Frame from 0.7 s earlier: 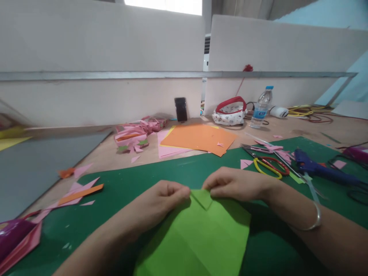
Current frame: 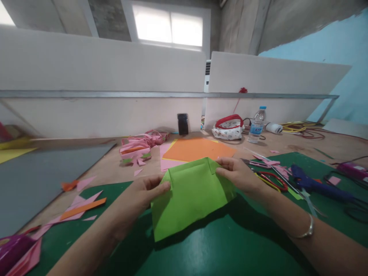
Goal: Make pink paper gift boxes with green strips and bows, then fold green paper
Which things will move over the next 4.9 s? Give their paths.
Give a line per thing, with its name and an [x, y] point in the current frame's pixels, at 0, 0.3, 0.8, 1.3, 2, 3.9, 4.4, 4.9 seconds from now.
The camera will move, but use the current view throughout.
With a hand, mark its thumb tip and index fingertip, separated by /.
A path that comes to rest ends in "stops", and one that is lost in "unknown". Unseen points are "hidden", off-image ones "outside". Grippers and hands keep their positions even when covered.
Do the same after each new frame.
green paper sheet: [191, 195] [182, 189] [182, 220] [208, 208] [192, 206] [180, 209] [185, 216] [188, 192]
left hand: [175, 183]/[178, 183] [165, 177]/[166, 169] [177, 196]/[178, 187] [211, 238]/[202, 182] [173, 199]/[183, 192] unknown
right hand: [214, 172]/[208, 167] [214, 173]/[209, 166] [208, 199]/[198, 175] [210, 176]/[210, 172] [211, 171]/[206, 172] [214, 189]/[209, 178] [209, 187]/[210, 187] [211, 170]/[210, 173]

